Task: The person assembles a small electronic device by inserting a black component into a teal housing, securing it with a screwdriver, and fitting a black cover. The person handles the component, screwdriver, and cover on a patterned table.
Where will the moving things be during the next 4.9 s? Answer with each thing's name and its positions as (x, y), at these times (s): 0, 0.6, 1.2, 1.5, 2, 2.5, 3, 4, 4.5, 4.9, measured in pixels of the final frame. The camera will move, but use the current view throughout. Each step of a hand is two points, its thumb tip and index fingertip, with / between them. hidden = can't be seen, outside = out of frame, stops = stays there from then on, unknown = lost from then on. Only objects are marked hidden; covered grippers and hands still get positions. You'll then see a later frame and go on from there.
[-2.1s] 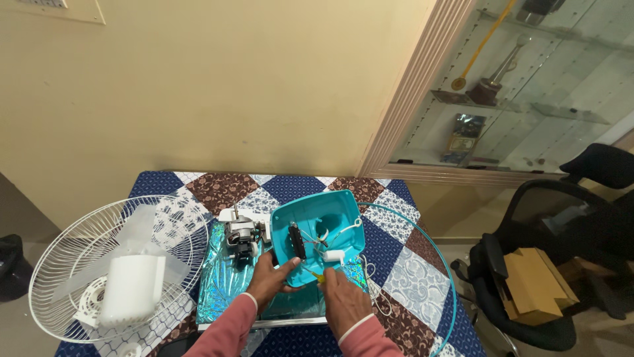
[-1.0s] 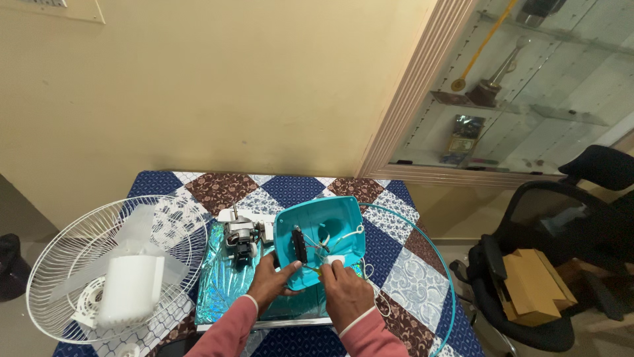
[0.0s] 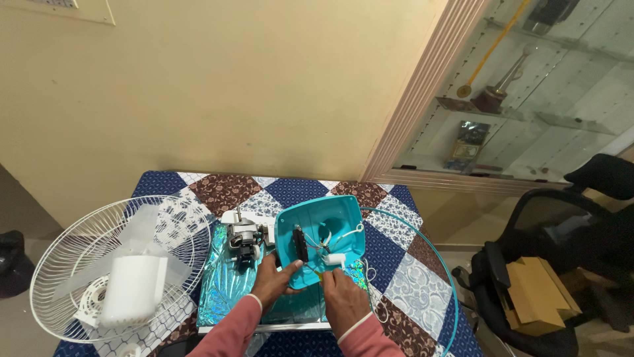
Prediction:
yellow-handled screwdriver: (319, 275) (320, 276) (321, 276) (322, 274) (318, 274) (318, 273) (315, 273) (327, 242) stops
left hand: (299, 262)/(296, 257) (301, 260)/(297, 258) (302, 261)/(298, 253) (303, 261)/(300, 252) (303, 263)/(298, 253) (304, 261)/(298, 253) (302, 261)/(298, 252) (304, 257)/(295, 237) stops
right hand: (322, 284)/(328, 284) (322, 285)/(332, 277) (321, 279)/(336, 286) (324, 279)/(330, 277) (321, 272)/(331, 285) (324, 281)/(328, 279) (317, 274)/(327, 278) (328, 247)/(332, 245) (328, 247)/(332, 245) (325, 242)/(331, 247)

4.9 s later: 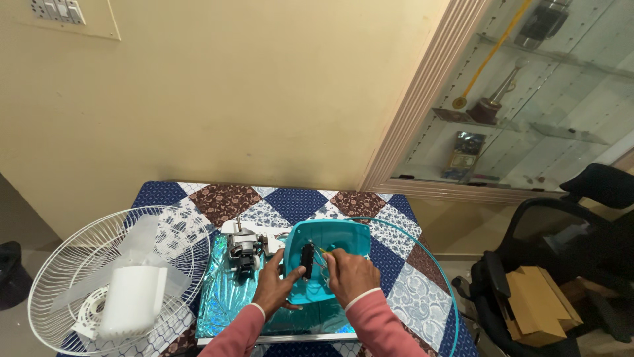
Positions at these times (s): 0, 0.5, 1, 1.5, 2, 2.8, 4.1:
teal fan base housing: (327, 253) (326, 255) (327, 252) (326, 252) (324, 251) (325, 253) (318, 270)
yellow-handled screwdriver: (324, 254) (324, 256) (328, 249) (323, 251) (320, 252) (323, 256) (358, 290)
left hand: (304, 269)/(297, 250) (305, 269)/(297, 249) (303, 268)/(296, 249) (304, 267)/(298, 249) (302, 268)/(295, 249) (303, 269)/(296, 251) (294, 284)/(287, 265)
right hand: (326, 254)/(332, 259) (330, 248)/(326, 270) (328, 252)/(340, 256) (326, 247)/(337, 263) (319, 253)/(331, 257) (317, 257)/(331, 254) (335, 301)/(350, 293)

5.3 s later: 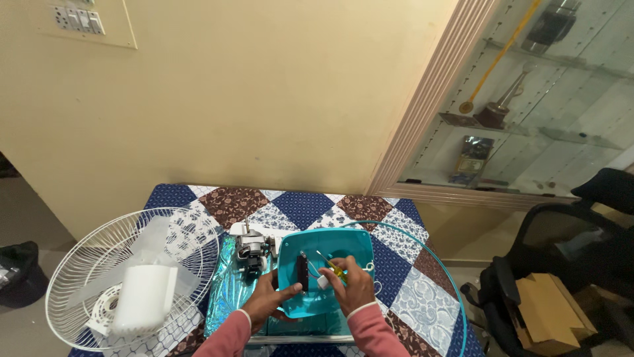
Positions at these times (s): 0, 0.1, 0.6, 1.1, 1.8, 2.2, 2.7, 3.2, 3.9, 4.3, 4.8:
yellow-handled screwdriver: (335, 269) (334, 267) (340, 264) (351, 288) (330, 276) (334, 278) (338, 277) (335, 266) (338, 259) (343, 255) (340, 268)
white cylindrical capacitor: (324, 282) (323, 280) (330, 269) (341, 276) (323, 271) (324, 273) (324, 272) (320, 261) (322, 267) (330, 261) (322, 273)
left hand: (301, 285)/(298, 277) (300, 285)/(297, 276) (299, 279)/(296, 272) (297, 271)/(295, 269) (305, 282)/(303, 272) (304, 280)/(300, 269) (302, 277)/(296, 267) (303, 280)/(299, 269) (305, 285)/(301, 274) (300, 284)/(295, 270) (309, 285)/(302, 274)
right hand: (323, 269)/(335, 266) (322, 266)/(338, 267) (320, 268)/(337, 260) (336, 285)/(339, 270) (319, 277)/(335, 269) (319, 282)/(330, 262) (325, 290)/(330, 258) (316, 275)/(331, 265) (326, 258)/(331, 265) (340, 256)/(338, 257) (329, 267)/(328, 259)

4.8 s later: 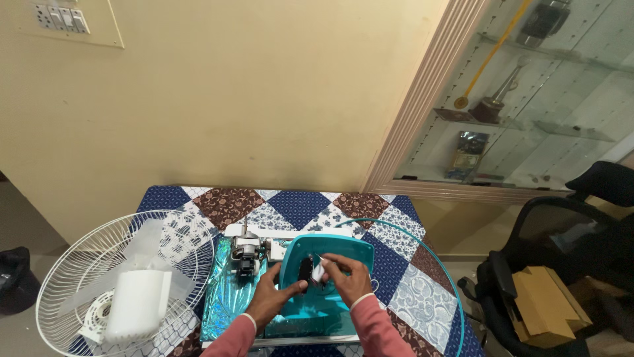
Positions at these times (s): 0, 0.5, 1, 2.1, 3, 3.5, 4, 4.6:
teal fan base housing: (326, 273) (324, 268) (322, 272) (320, 275) (314, 289) stops
yellow-handled screwdriver: (337, 266) (337, 260) (335, 260) (340, 263) (363, 327) (354, 318) (353, 318) (360, 319)
white cylindrical capacitor: (319, 271) (320, 265) (314, 263) (315, 267) (309, 295) stops
left hand: (306, 284)/(299, 272) (300, 278)/(294, 268) (298, 276)/(295, 267) (292, 279)/(285, 270) (290, 309)/(283, 296) (280, 313)/(266, 297) (261, 333)/(252, 321) outside
right hand: (326, 264)/(324, 256) (327, 263)/(329, 256) (322, 265)/(324, 251) (326, 265)/(324, 252) (354, 325)/(358, 319) (356, 322)/(358, 310) (354, 321)/(353, 300) (325, 351)/(321, 346)

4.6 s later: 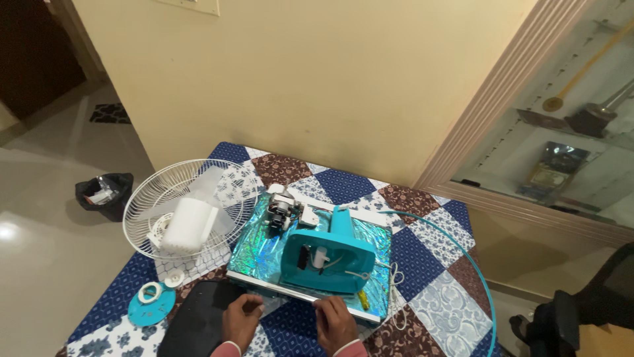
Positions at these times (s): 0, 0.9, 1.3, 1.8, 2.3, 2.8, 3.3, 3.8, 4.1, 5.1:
left hand: (262, 307)/(260, 302) (138, 309)/(140, 295) (142, 307)/(149, 278) (146, 304)/(151, 275) (130, 298)/(133, 293) (147, 309)/(153, 301) (154, 310)/(158, 306) (149, 302)/(151, 300) (139, 303)/(144, 298) (139, 304)/(143, 301)
right hand: (319, 311)/(316, 304) (182, 322)/(177, 315) (186, 327)/(181, 321) (185, 329)/(182, 322) (163, 325)/(161, 309) (164, 336)/(168, 314) (170, 330)/(172, 313) (172, 332)/(174, 315) (171, 329)/(172, 312) (168, 312)/(165, 309)

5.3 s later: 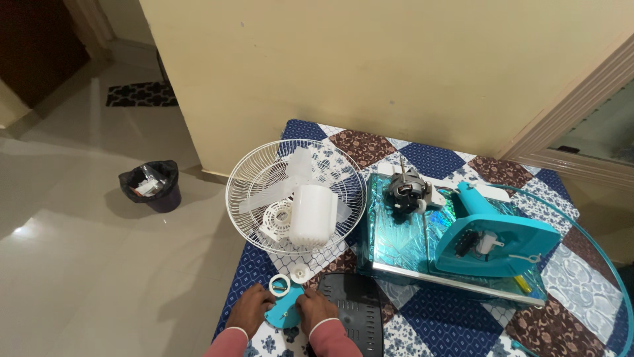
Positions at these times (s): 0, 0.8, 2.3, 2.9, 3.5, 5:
small metal screw: hidden (320, 292) (428, 302) (509, 307) (496, 313) hidden
left hand: (272, 306)/(273, 302) (271, 292)/(277, 287) (438, 310)/(437, 305) (535, 320)/(526, 314) (516, 325)/(509, 318) (272, 317)/(272, 311)
right hand: (301, 310)/(298, 306) (319, 295)/(322, 295) (423, 298)/(417, 294) (500, 317)/(491, 300) (488, 314)/(478, 305) (307, 315)/(307, 309)

